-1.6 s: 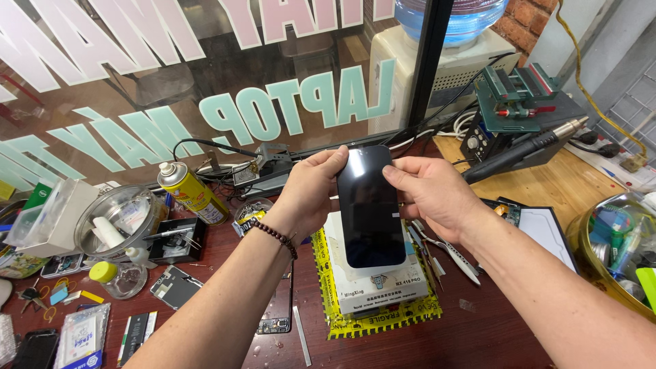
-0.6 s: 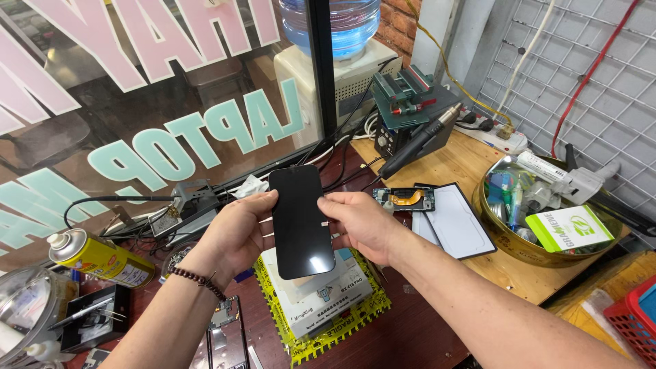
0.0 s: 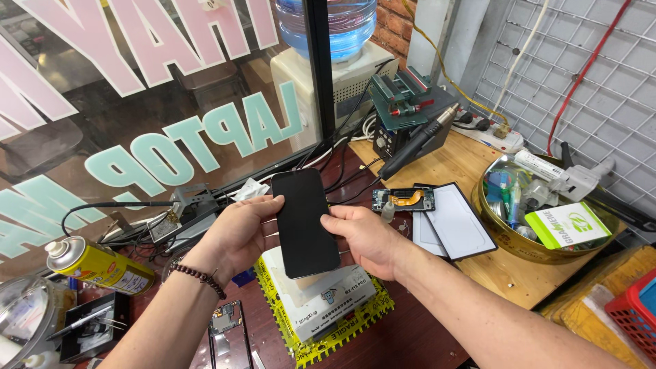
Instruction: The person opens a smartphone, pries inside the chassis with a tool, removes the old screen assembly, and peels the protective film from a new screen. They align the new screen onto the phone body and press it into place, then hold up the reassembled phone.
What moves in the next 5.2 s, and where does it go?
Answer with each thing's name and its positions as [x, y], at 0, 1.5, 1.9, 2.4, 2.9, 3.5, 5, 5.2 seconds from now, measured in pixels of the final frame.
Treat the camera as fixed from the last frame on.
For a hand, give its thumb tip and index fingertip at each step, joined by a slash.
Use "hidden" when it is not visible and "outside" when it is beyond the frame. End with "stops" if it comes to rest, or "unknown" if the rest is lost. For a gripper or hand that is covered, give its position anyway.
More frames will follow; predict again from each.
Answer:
black smartphone: [305, 222] [314, 214] [305, 222] [316, 237] [324, 240] [321, 239] [310, 226] [308, 227]
left hand: [279, 197]/[288, 199] [295, 233]/[301, 235] [286, 233]/[299, 233] [276, 207]/[288, 206] [283, 203]/[295, 204] [274, 198]/[291, 201] [284, 214]/[292, 210] [280, 217]/[288, 213]
right hand: [324, 217]/[308, 220] [330, 217]/[315, 217] [320, 240]/[304, 223] [325, 210]/[313, 223] [322, 189]/[317, 204] [312, 179]/[305, 195] [326, 184]/[313, 190] [324, 199]/[316, 202]

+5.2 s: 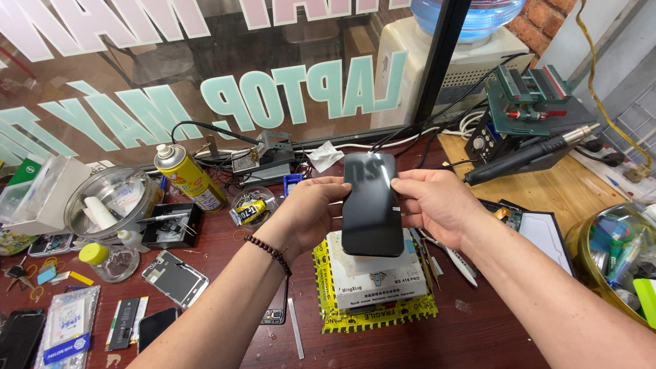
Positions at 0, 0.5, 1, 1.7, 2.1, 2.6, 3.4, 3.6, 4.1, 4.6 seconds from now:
black smartphone: [371, 204] [355, 188] [368, 180] [382, 215] [370, 216] [371, 215] [380, 209] [377, 208] [370, 211] [359, 200]
left hand: [348, 184]/[356, 184] [329, 170]/[345, 175] [360, 210]/[366, 212] [352, 206]/[355, 201] [357, 205]/[359, 202] [352, 206]/[358, 201] [350, 190]/[356, 200] [347, 183]/[357, 190] [338, 178]/[354, 182] [323, 180]/[339, 175]
right hand: [396, 181]/[386, 182] [382, 200]/[373, 210] [391, 197]/[380, 204] [415, 213]/[410, 200] [375, 206]/[377, 198] [375, 203]/[376, 197] [396, 179]/[384, 184] [392, 178]/[380, 184] [390, 180]/[377, 190] [373, 196]/[372, 167]

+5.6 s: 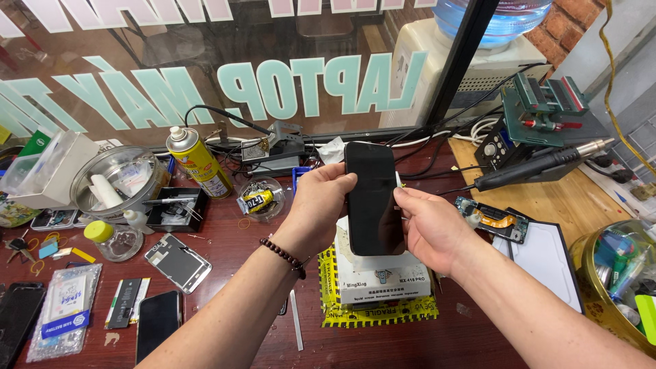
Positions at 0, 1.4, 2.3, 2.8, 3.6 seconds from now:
black smartphone: [373, 199] [371, 204] [369, 204] [377, 210] [378, 222]
left hand: [355, 176]/[365, 167] [349, 160]/[362, 164] [350, 179]/[358, 167] [346, 182]/[363, 173] [348, 187]/[352, 194]
right hand: [399, 190]/[380, 193] [396, 180]/[374, 189] [382, 183]/[367, 192] [390, 193]/[379, 203] [371, 192]/[363, 198]

